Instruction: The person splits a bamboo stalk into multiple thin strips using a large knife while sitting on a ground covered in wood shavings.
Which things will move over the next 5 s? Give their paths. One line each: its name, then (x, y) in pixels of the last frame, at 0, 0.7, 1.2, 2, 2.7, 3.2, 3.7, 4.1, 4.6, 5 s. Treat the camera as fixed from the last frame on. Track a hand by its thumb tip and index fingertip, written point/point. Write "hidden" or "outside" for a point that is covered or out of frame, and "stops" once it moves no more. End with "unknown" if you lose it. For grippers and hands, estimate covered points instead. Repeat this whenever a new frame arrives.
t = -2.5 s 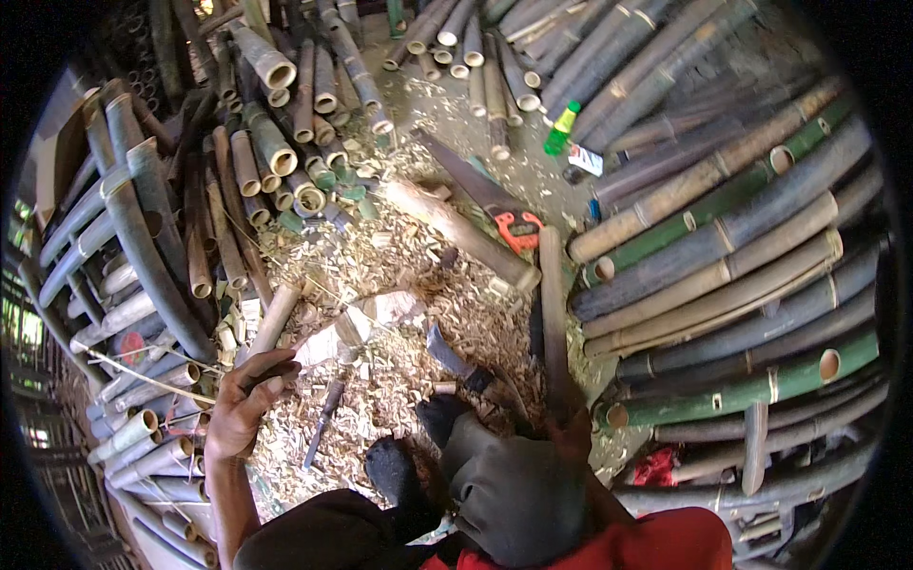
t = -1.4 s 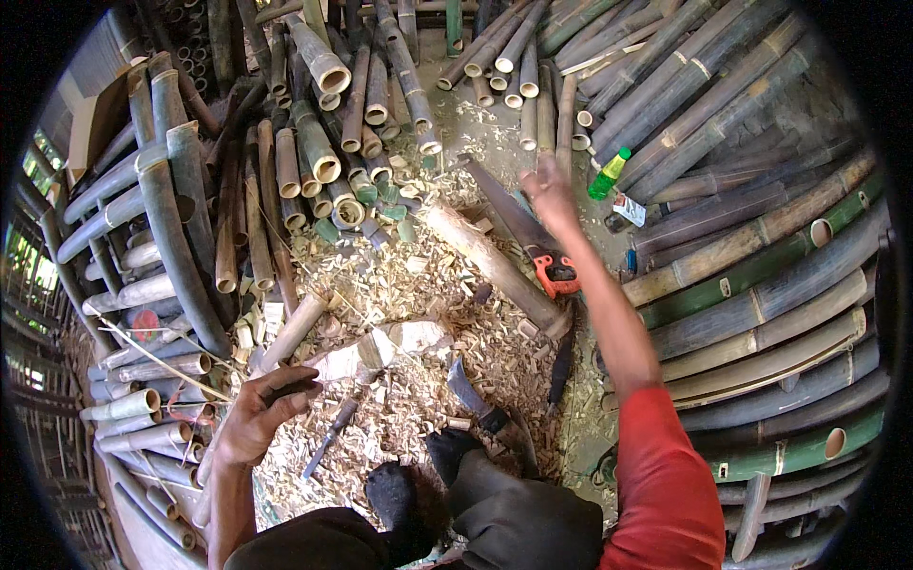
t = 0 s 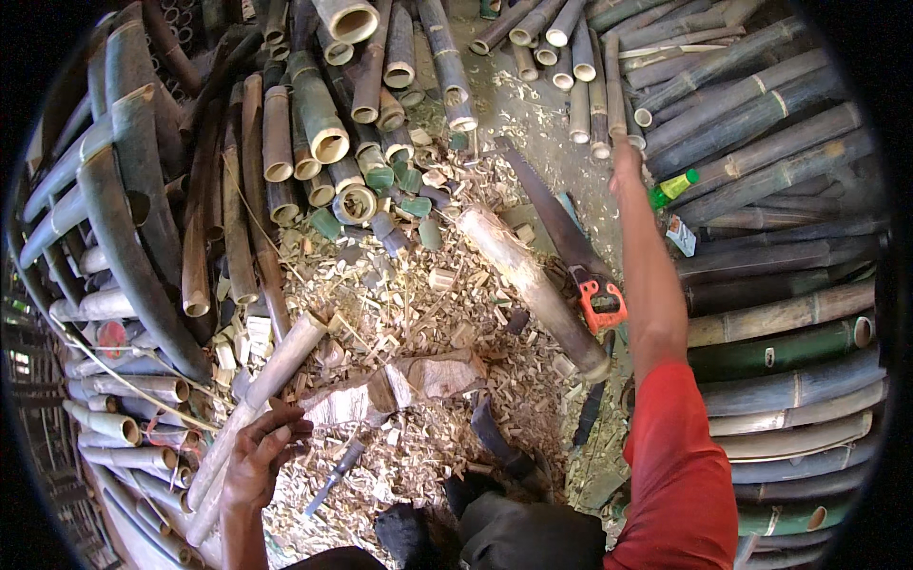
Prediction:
long tan bamboo stalk: hidden (234, 515) (227, 498) (166, 487) (399, 521) (414, 514) stops
left hand: (284, 429)/(297, 415) (408, 527)/(412, 502) (247, 467)/(212, 452) (162, 437)/(161, 407) (437, 448)/(401, 423) (384, 451)/(360, 435) (350, 453)/(339, 437) stops
right hand: (612, 130)/(615, 137) (521, 372)/(530, 366) (507, 461)/(519, 443) (560, 430)/(581, 412) (540, 323)/(538, 327) (425, 462)/(455, 426) (414, 465)/(437, 440) (419, 461)/(431, 437) (427, 463)/(432, 442) (405, 467)/(443, 427)

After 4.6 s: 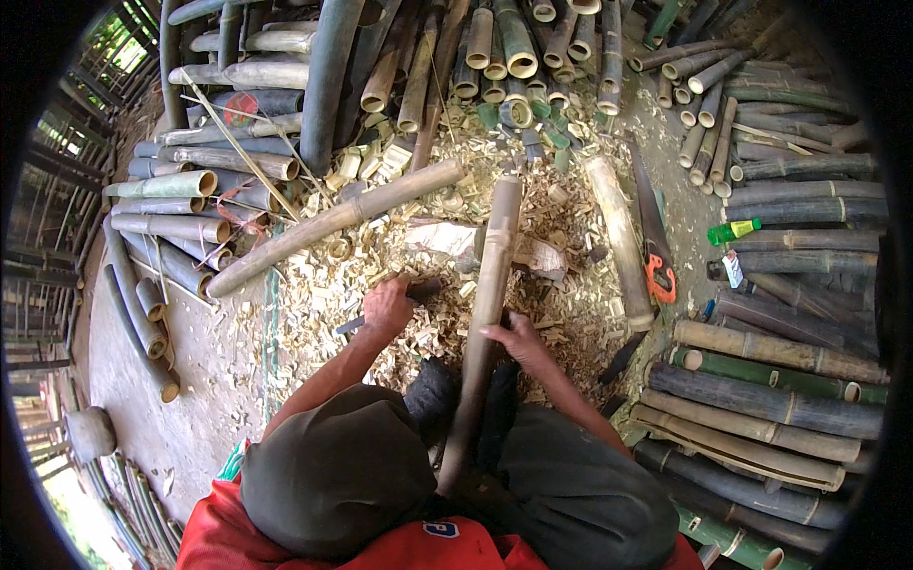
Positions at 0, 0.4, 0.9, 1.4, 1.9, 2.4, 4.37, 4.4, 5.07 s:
long tan bamboo stalk: (485, 331) (478, 330) (479, 330) (481, 333) (486, 320) (479, 305) stops
dark metal chisel: (387, 308) (386, 307) (387, 307) (388, 307) (403, 272) (530, 147) (500, 171) (498, 168) (489, 163)
thick frayed bamboo mallet: (622, 242) (622, 242) (622, 242) (622, 242) (622, 242) (622, 238) (589, 123) (598, 112) (720, 31)
left hand: (404, 300)/(406, 282) (406, 302)/(405, 283) (407, 303)/(406, 282) (406, 300)/(409, 280) (421, 284)/(407, 271) (567, 123)/(560, 136) (538, 156)/(531, 165) (537, 155)/(530, 165) (532, 152)/(521, 168)
right hand: (483, 328)/(487, 321) (457, 328)/(502, 313) (461, 335)/(501, 314) (468, 332)/(489, 319) (472, 335)/(486, 325) (619, 265)/(635, 242) (625, 179)/(637, 117) (625, 174)/(635, 108) (699, 32)/outside

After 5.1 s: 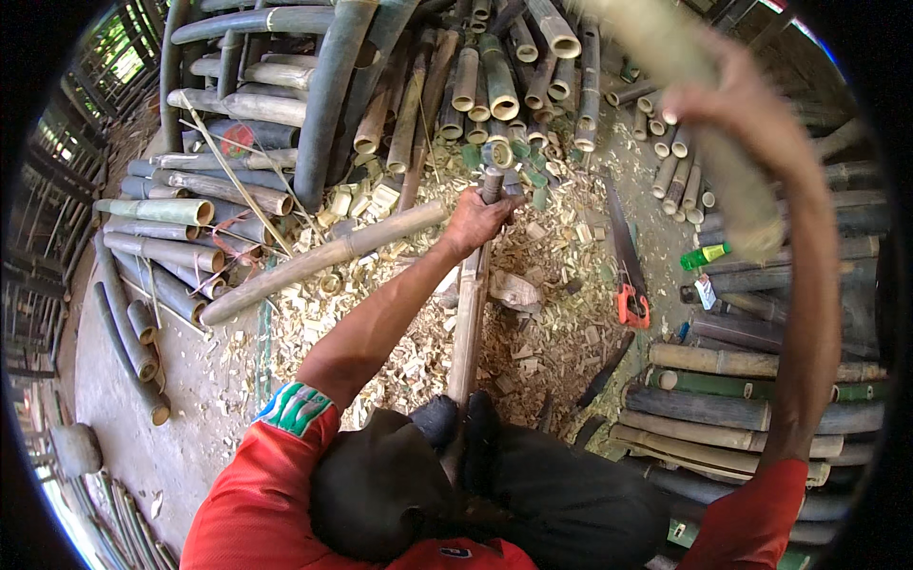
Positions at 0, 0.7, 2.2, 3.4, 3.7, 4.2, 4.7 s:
dark metal chisel: (486, 212) (510, 216) (518, 229) (504, 226) (506, 230) (518, 317) (504, 261)
thick frayed bamboo mallet: (699, 93) (782, 77) (663, 255) (783, 119) (587, 213) (718, 228) (657, 296)
left hand: (524, 199)/(513, 213) (546, 204)/(534, 216) (560, 219)/(551, 227) (543, 210)/(528, 228) (534, 218)/(522, 226) (533, 299)/(519, 298) (518, 273)/(514, 269)
right hand: (679, 99)/(670, 42) (768, 29)/(764, 26) (646, 294)/(645, 278) (725, 46)/(724, 27) (583, 227)/(600, 170) (671, 299)/(690, 256) (634, 332)/(651, 303)

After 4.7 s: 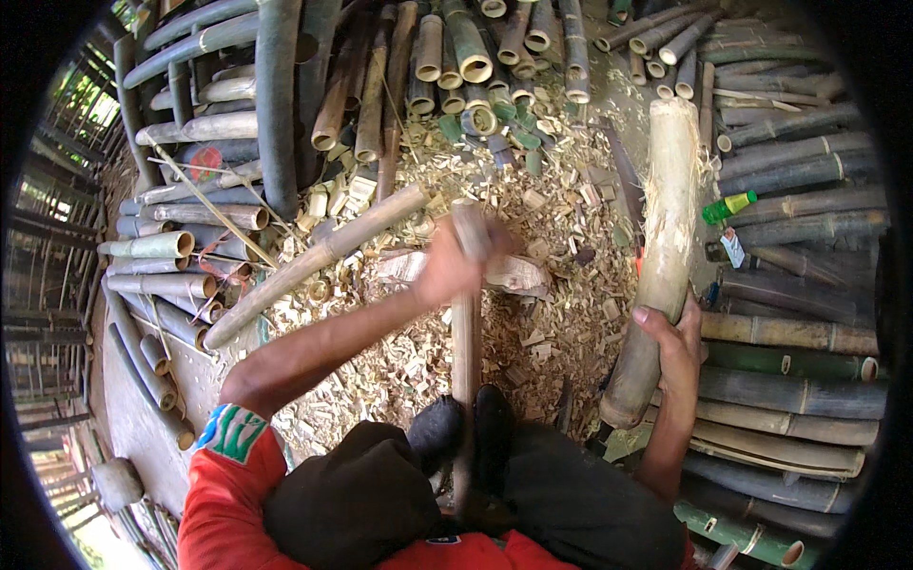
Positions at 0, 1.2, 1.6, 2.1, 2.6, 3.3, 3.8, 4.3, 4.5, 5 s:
dark metal chisel: (474, 245) (528, 197) (529, 201) (524, 196) (524, 197) (511, 185) (511, 187) (518, 189) (510, 190) (524, 199)
thick frayed bamboo mallet: (665, 264) (659, 278) (658, 281) (651, 280) (713, 240) (735, 153) (757, 139) (783, 161) (615, 193) (662, 171)
left hand: (491, 257)/(487, 252) (590, 189)/(555, 202) (589, 195)/(548, 208) (584, 188)/(551, 202) (574, 188)/(554, 203) (565, 171)/(536, 175) (558, 173)/(531, 178) (568, 179)/(544, 188) (556, 178)/(535, 191) (554, 189)/(533, 187)
right hand: (641, 310)/(660, 269) (639, 323)/(657, 286) (637, 325)/(652, 292) (636, 323)/(646, 291) (696, 285)/(707, 256) (728, 147)/(732, 136) (739, 107)/(745, 106) (776, 139)/(768, 129) (650, 199)/(667, 167) (661, 192)/(657, 176)

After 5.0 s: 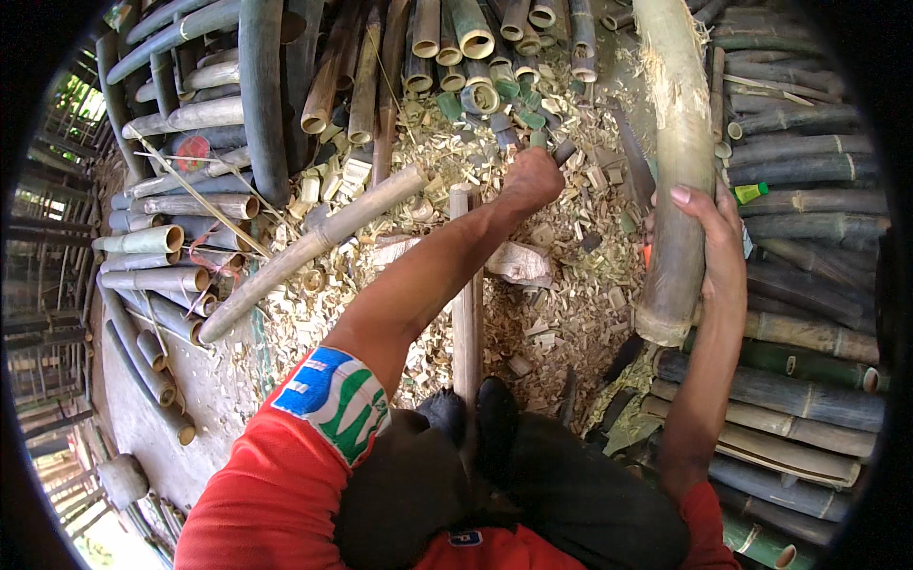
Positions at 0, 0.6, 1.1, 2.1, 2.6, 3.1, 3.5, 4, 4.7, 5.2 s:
long tan bamboo stalk: (466, 335) (466, 335) (466, 335) (466, 335) (466, 335) (466, 335) (466, 335) (463, 344) (464, 349) (457, 359)
dark metal chisel: (531, 182) (538, 222) (490, 224) (527, 233) (547, 256) (352, 293) (354, 336) stops
thick frayed bamboo mallet: (683, 164) (690, 213) (661, 218) (742, 196) (644, 239) (579, 236) stops
left hand: (562, 172)/(540, 169) (597, 210)/(578, 222) (565, 198)/(556, 210) (584, 229)/(562, 235) (595, 260)/(575, 256) (374, 271)/(355, 263) (436, 249)/(424, 240) (451, 250)/(450, 248) (481, 258)/(468, 274) (484, 279)/(476, 308)
right hand: (681, 187)/(676, 167) (684, 258)/(680, 225) (660, 272)/(667, 226) (737, 235)/(734, 193) (640, 266)/(658, 241) (551, 223)/(565, 223) (459, 193)/(482, 193) (467, 197)/(487, 200) (477, 193)/(479, 223) (474, 197)/(474, 236)

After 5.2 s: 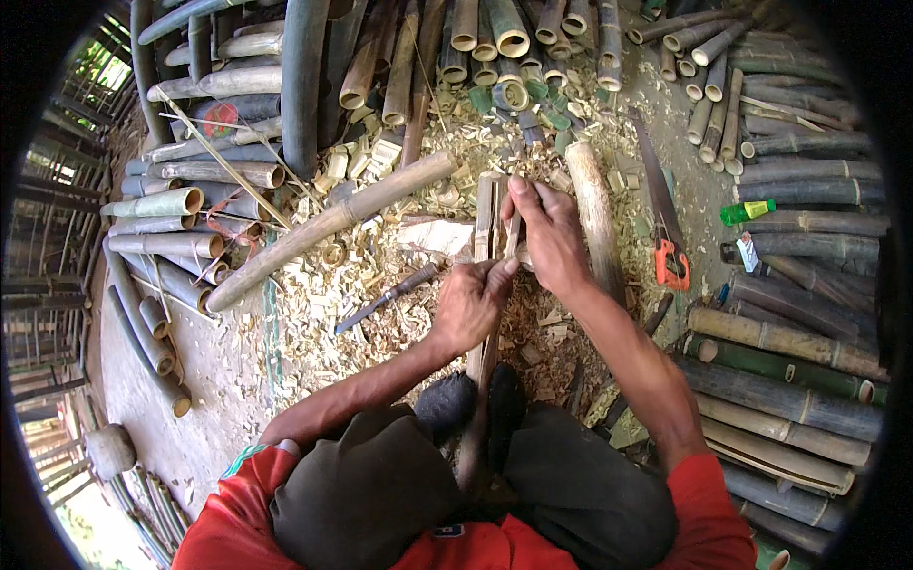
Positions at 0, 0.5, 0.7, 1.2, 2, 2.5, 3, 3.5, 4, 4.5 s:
long tan bamboo stalk: (482, 335) (483, 299) (487, 271) (483, 272) (490, 273) (490, 273) (490, 273) (490, 273) (484, 305) (484, 327)
thin bamboo strip: (506, 264) (498, 242) (500, 219) (503, 217) (557, 195) (556, 191) (711, 175) (230, 171) (187, 170) (187, 170)
left hand: (512, 261)/(500, 291) (504, 215)/(491, 213) (513, 173)/(500, 167) (498, 259)/(492, 253) (517, 302)/(514, 321) (523, 311)/(515, 348) (609, 322)/(586, 372) (206, 133)/(221, 145) (435, 285)/(427, 262) (409, 288)/(406, 266)
right hand: (514, 179)/(508, 218) (526, 209)/(525, 216) (507, 218)/(503, 228) (503, 213)/(500, 233) (536, 245)/(530, 262) (543, 244)/(535, 263) (685, 220)/(641, 237) (544, 285)/(545, 289) (471, 346)/(502, 331) (482, 313)/(511, 304)

